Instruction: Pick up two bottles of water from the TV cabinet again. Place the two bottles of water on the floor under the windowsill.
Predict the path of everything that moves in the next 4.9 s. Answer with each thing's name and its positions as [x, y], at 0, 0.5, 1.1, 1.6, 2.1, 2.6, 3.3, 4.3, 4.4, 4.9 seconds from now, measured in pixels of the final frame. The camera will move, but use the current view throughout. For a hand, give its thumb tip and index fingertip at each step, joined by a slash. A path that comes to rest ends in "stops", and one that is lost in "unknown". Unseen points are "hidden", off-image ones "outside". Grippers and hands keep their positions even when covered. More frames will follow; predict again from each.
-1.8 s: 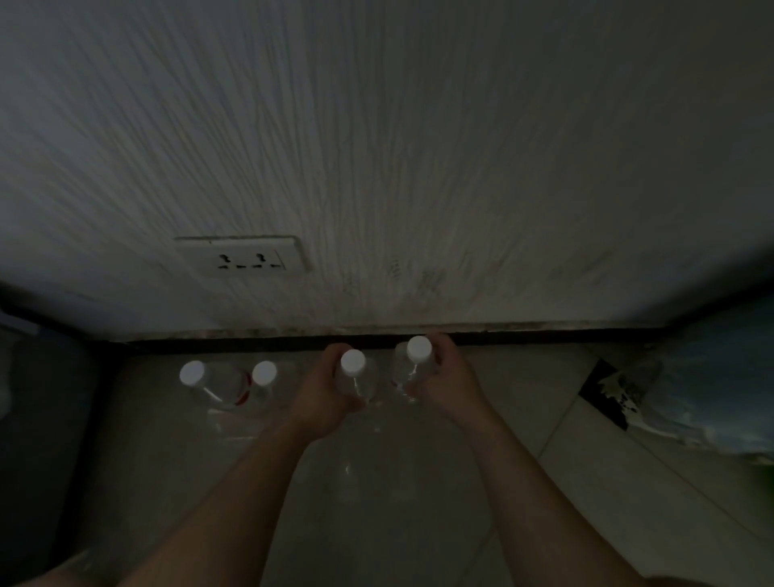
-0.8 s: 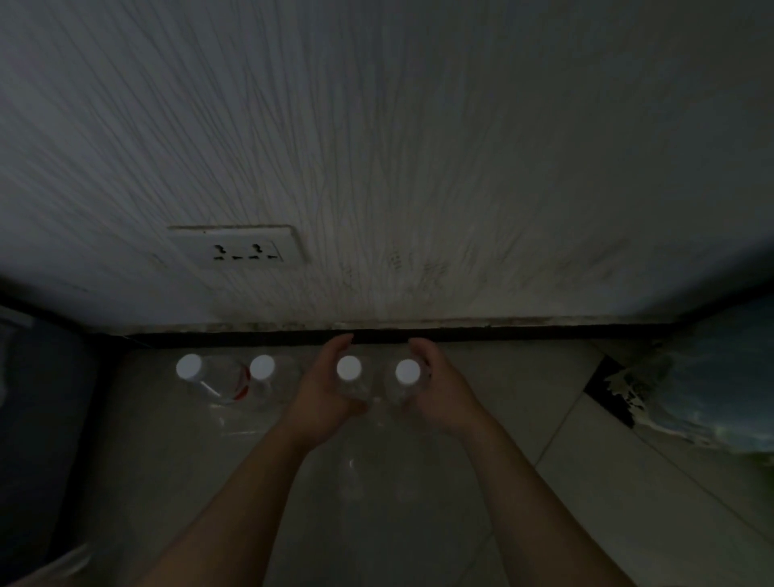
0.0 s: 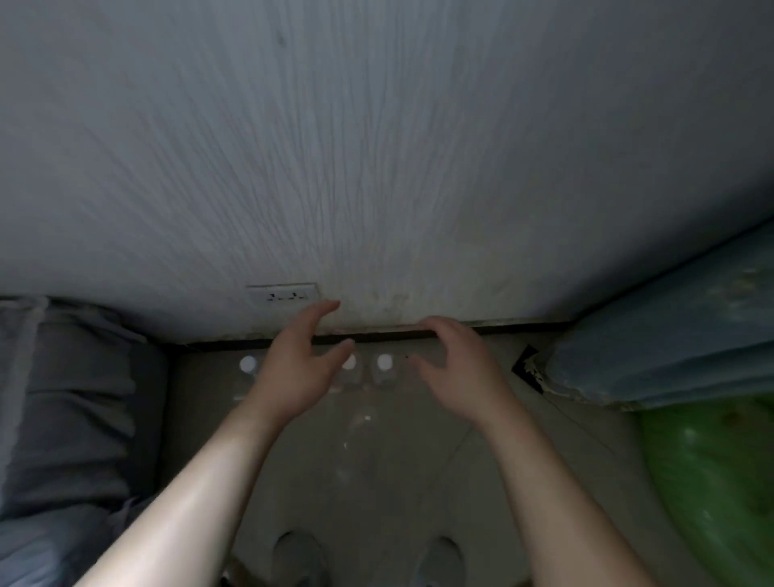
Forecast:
left hand: [349, 340]/[338, 300] [333, 45]/[331, 18] unknown
right hand: [410, 356]/[422, 321] outside/[692, 10] unknown

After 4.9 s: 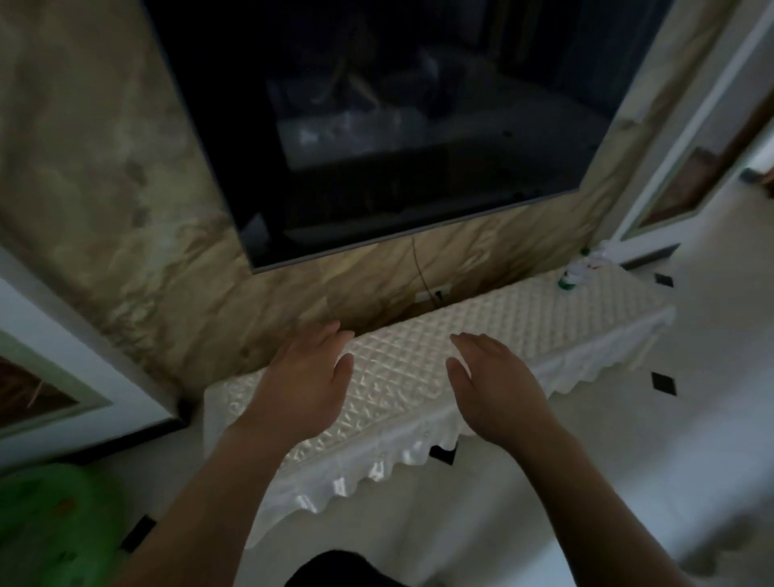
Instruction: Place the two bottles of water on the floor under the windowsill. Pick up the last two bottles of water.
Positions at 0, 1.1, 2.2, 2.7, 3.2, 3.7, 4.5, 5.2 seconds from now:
clear bottle with green cap and green label: [572, 272] [572, 272] [572, 272] [572, 272] [572, 272] [572, 272] [571, 274] [590, 243]
clear bottle with white cap and red label: [593, 259] [593, 259] [593, 259] [593, 259] [593, 259] [593, 259] [592, 259] [617, 225]
left hand: [350, 355]/[351, 330] [615, 229]/[604, 220] [705, 199]/[684, 193] [671, 181]/[651, 177] [666, 185]/[636, 180] [626, 234]/[591, 225] [588, 270]/[568, 260] [611, 239]/[590, 229]
right hand: [451, 358]/[453, 332] [698, 243]/[691, 238] [768, 190]/[751, 185] [728, 169]/[713, 168] [697, 171]/[680, 166] [641, 226]/[625, 214] [601, 264]/[585, 250] [624, 230]/[611, 216]

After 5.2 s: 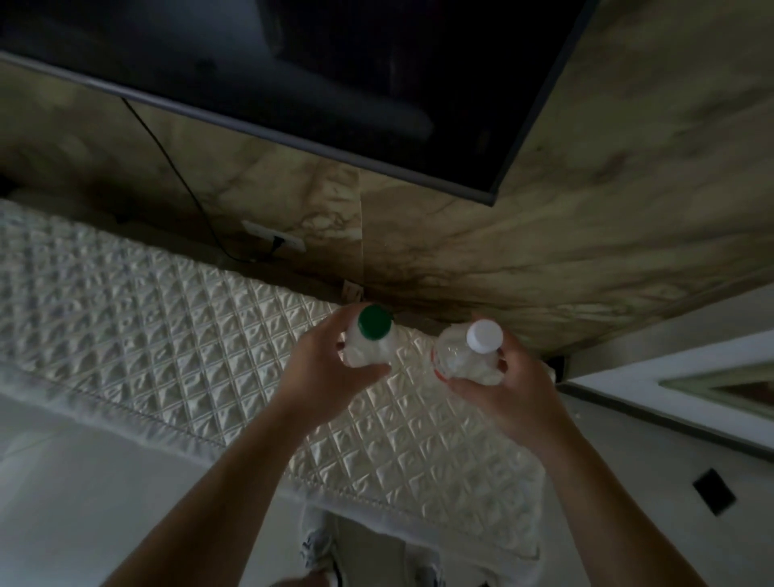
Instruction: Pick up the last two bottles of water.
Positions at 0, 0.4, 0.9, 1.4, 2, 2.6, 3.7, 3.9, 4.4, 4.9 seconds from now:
clear bottle with white cap and red label: [467, 353] [583, 341] hidden hidden hidden hidden hidden hidden hidden hidden
left hand: [389, 371]/[370, 310] [417, 401]/[355, 265] unknown
right hand: [444, 381]/[467, 321] [552, 391]/[583, 280] unknown

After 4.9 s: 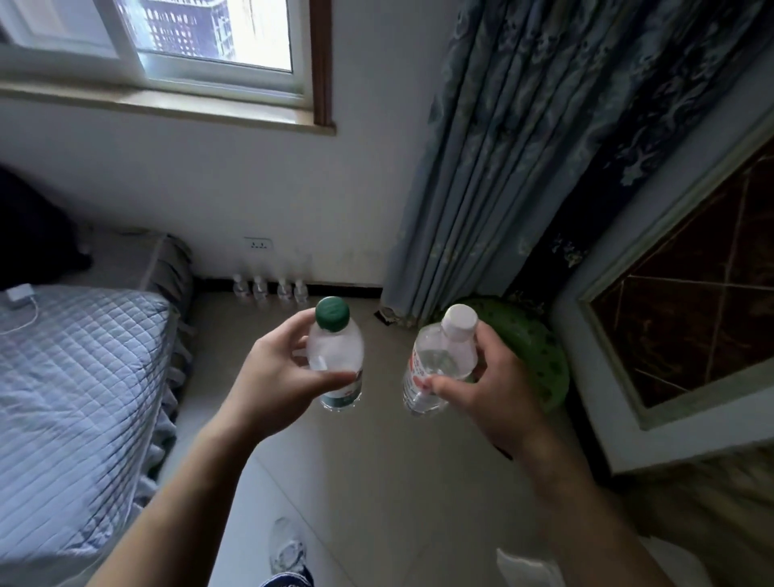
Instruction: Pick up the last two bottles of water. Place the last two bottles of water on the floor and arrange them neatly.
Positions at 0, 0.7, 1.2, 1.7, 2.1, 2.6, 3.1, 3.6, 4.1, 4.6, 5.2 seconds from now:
clear bottle with green cap and green label: [335, 355] [270, 213] [297, 173] [295, 167] [306, 203] [311, 277] [313, 305] stops
clear bottle with white cap and red label: [440, 359] [348, 230] [347, 187] [337, 185] [336, 218] [335, 279] [331, 298] [326, 298] stops
left hand: [354, 379]/[341, 317] [276, 218]/[273, 184] [301, 175]/[301, 149] [295, 167]/[298, 147] [307, 203]/[309, 187] [315, 281]/[315, 264] [317, 307]/[315, 294] [315, 313]/[315, 298] [316, 312]/[316, 296] [313, 313]/[311, 296] [307, 276]/[305, 264]
right hand: [422, 381]/[443, 327] [324, 223]/[345, 194] [332, 178]/[350, 150] [321, 173]/[335, 158] [321, 208]/[335, 198] [326, 278]/[332, 264] [323, 299]/[329, 285] [321, 302]/[323, 286] [320, 302]/[327, 285] [323, 296]/[330, 281] [311, 274]/[314, 261]

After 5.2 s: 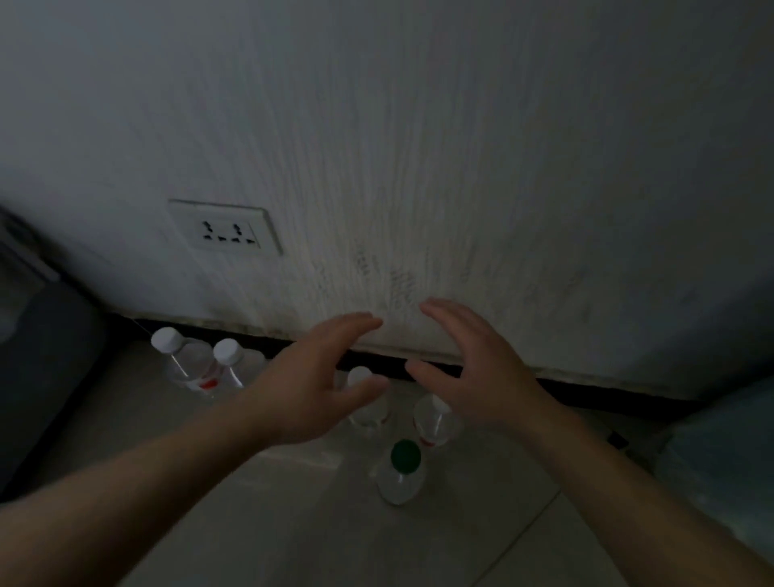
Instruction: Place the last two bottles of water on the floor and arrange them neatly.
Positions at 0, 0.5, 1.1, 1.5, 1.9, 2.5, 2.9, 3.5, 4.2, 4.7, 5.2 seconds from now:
clear bottle with white cap and red label: [190, 361] [190, 361] [190, 361] [190, 361] [190, 361] [185, 363] [185, 365] [185, 371] [183, 366] [181, 364] [172, 343]
clear bottle with white cap and red label: [242, 366] [242, 366] [242, 366] [242, 366] [242, 366] [235, 370] [236, 362] [238, 368] [241, 365] [240, 364] [211, 343]
left hand: [389, 375]/[383, 311] [220, 344]/[233, 286] [179, 332]/[193, 295] [157, 348]/[182, 315] [165, 357]/[181, 328] [167, 351]/[183, 336] [160, 341]/[187, 338] [186, 350]/[174, 337] [155, 360]/[183, 342] [174, 353]/[161, 338] [150, 323]/[168, 304]
right hand: [406, 358]/[420, 295] [246, 352]/[264, 286] [164, 338]/[188, 289] [179, 346]/[198, 292] [191, 356]/[198, 303] [214, 356]/[215, 341] [199, 343]/[218, 334] [220, 359]/[220, 338] [223, 355]/[220, 334] [223, 354]/[222, 337] [190, 326]/[197, 318]

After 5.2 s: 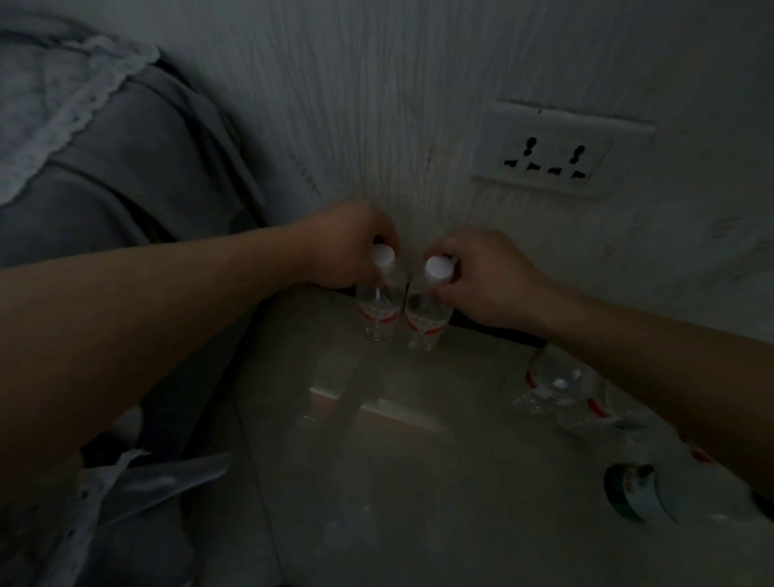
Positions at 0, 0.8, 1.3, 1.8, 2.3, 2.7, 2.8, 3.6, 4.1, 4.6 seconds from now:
clear bottle with white cap and red label: [381, 297] [365, 282] [369, 281] [369, 281] [368, 281] [366, 281] [367, 281] [370, 281] [424, 291] [424, 291]
clear bottle with white cap and red label: [429, 304] [412, 292] [416, 293] [416, 291] [418, 293] [418, 293] [417, 293] [419, 294] [448, 288] [448, 288]
left hand: [381, 272]/[394, 250] [375, 262]/[383, 244] [384, 260]/[385, 245] [381, 263]/[389, 237] [376, 267]/[383, 241] [375, 268]/[382, 244] [374, 267]/[381, 242] [380, 274]/[393, 233] [447, 295]/[460, 238] [605, 360]/[618, 297]
right hand: [433, 283]/[434, 273] [417, 267]/[418, 261] [419, 273]/[422, 262] [420, 273]/[420, 246] [419, 276]/[425, 262] [418, 279]/[424, 262] [417, 279]/[422, 263] [413, 286]/[423, 235] [476, 298]/[485, 232] [631, 357]/[635, 277]

